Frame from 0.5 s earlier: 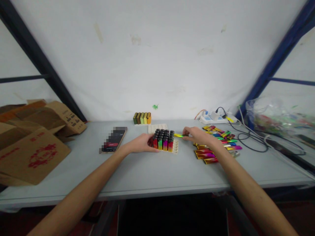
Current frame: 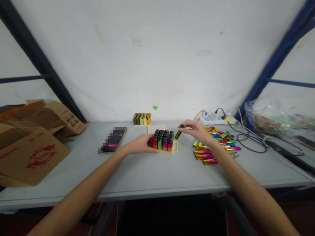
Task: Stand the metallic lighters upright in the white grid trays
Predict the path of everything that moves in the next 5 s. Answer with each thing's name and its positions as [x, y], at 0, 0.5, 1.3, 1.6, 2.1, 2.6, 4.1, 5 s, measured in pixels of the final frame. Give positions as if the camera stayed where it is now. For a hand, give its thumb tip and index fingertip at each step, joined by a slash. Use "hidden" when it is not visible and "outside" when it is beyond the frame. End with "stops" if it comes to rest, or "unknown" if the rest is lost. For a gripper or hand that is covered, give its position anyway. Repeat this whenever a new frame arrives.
green and gold metallic lighter: [179, 132] [181, 131] [186, 127] [184, 126] [177, 135] stops
blue and gold metallic lighter: hidden hidden hidden hidden hidden hidden [189, 137] [191, 124]
right hand: [179, 129]/[179, 130] [179, 127]/[176, 129] [180, 127]/[185, 133] [177, 126]/[180, 130] [174, 132]/[179, 136] [179, 141]/[178, 140] [188, 138]/[190, 137] [184, 122]/[190, 131]

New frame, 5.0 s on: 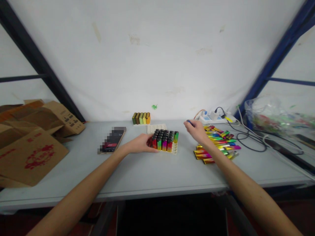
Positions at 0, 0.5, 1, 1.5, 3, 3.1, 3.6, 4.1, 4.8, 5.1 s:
blue and gold metallic lighter: [190, 123] [184, 124] [179, 133] [176, 138] [176, 139] [176, 139] [176, 139] [176, 138] [176, 139] hidden
red and gold metallic lighter: hidden hidden hidden hidden [189, 126] [188, 125] [188, 123] [187, 125] [184, 124] [176, 139]
right hand: [184, 121]/[190, 130] [178, 123]/[181, 129] [176, 130]/[179, 131] [175, 137]/[176, 131] [190, 130]/[190, 129] [189, 126]/[188, 126] [185, 121]/[184, 125] [180, 123]/[188, 132] [179, 125]/[180, 127] [175, 132]/[176, 133]

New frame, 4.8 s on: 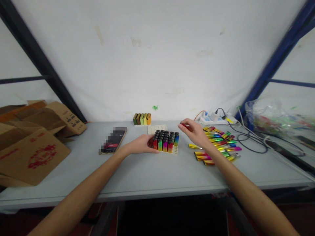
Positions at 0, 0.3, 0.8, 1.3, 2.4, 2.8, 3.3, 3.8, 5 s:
red and gold metallic lighter: [185, 125] [177, 140] [176, 142] [176, 142] [176, 142] [176, 142] [176, 142] [176, 141] hidden
silver and gold metallic lighter: [195, 146] [195, 146] [195, 146] [195, 146] [188, 125] [187, 125] [185, 126] [180, 138] [176, 144]
right hand: [180, 126]/[181, 127] [175, 133]/[177, 134] [174, 138]/[176, 136] [197, 149]/[197, 147] [182, 124]/[185, 129] [181, 124]/[187, 132] [179, 126]/[187, 133] [178, 132]/[180, 134] [175, 147]/[178, 141]

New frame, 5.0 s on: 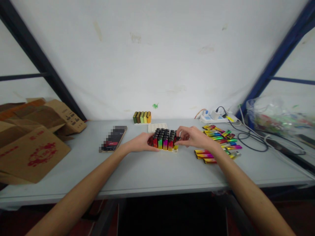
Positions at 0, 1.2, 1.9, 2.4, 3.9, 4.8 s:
white grid tray: [165, 145] [165, 145] [165, 145] [165, 145] [170, 144] [183, 127]
red and gold metallic lighter: [202, 151] [190, 126] [188, 124] [188, 126] [180, 143] [192, 126]
left hand: [159, 151]/[156, 143] [159, 151]/[156, 143] [159, 151]/[156, 143] [159, 151]/[156, 142] [163, 151]/[158, 142] [165, 134]/[163, 123]
right hand: [175, 145]/[178, 139] [187, 126]/[186, 127] [182, 123]/[183, 130] [182, 126]/[189, 133] [185, 123]/[185, 123] [198, 125]/[198, 126]

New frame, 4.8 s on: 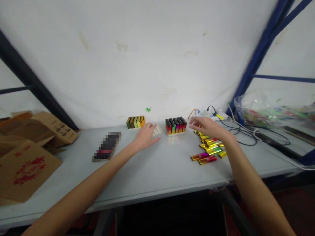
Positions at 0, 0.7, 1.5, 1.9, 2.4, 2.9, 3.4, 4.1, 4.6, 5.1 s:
white grid tray: [156, 130] [165, 143] [165, 146] [165, 146] [165, 147] [166, 149] [165, 149] [167, 150] [165, 145] [165, 145]
red and gold metallic lighter: [208, 160] [195, 146] [170, 126] [171, 131] [171, 129] [172, 129] [165, 136] [160, 140] [154, 137] [155, 137]
magenta and gold metallic lighter: [200, 156] [200, 156] [200, 156] [200, 156] [200, 156] [200, 156] [200, 156] [200, 156] [188, 143] [183, 137]
left hand: [161, 138]/[158, 127] [161, 150]/[165, 146] [163, 155]/[161, 142] [163, 155]/[161, 142] [163, 157]/[160, 142] [161, 161]/[160, 144] [159, 159]/[159, 143] [165, 159]/[162, 143] [160, 156]/[157, 141] [159, 155]/[157, 142]
right hand: [190, 126]/[190, 127] [193, 150]/[191, 149] [168, 125]/[167, 122] [168, 127]/[170, 133] [168, 127]/[175, 135] [168, 127]/[171, 133] [164, 134]/[170, 139] [159, 143]/[162, 141] [188, 144]/[189, 140] [182, 141]/[181, 139]

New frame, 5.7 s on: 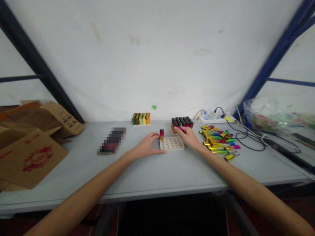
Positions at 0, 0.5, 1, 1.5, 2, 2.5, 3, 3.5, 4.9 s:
magenta and gold metallic lighter: [182, 130] [181, 129] [168, 137] [166, 139] [165, 138] stops
pink and gold metallic lighter: hidden hidden hidden hidden hidden [209, 141] [199, 138] [187, 131] [184, 134]
right hand: [174, 127]/[180, 136] [175, 128]/[178, 133] [169, 136]/[173, 140] [166, 138]/[169, 140] [180, 130]/[182, 133] [208, 146]/[207, 143] [195, 135]/[196, 133] [191, 131]/[190, 131] [181, 130]/[185, 138]

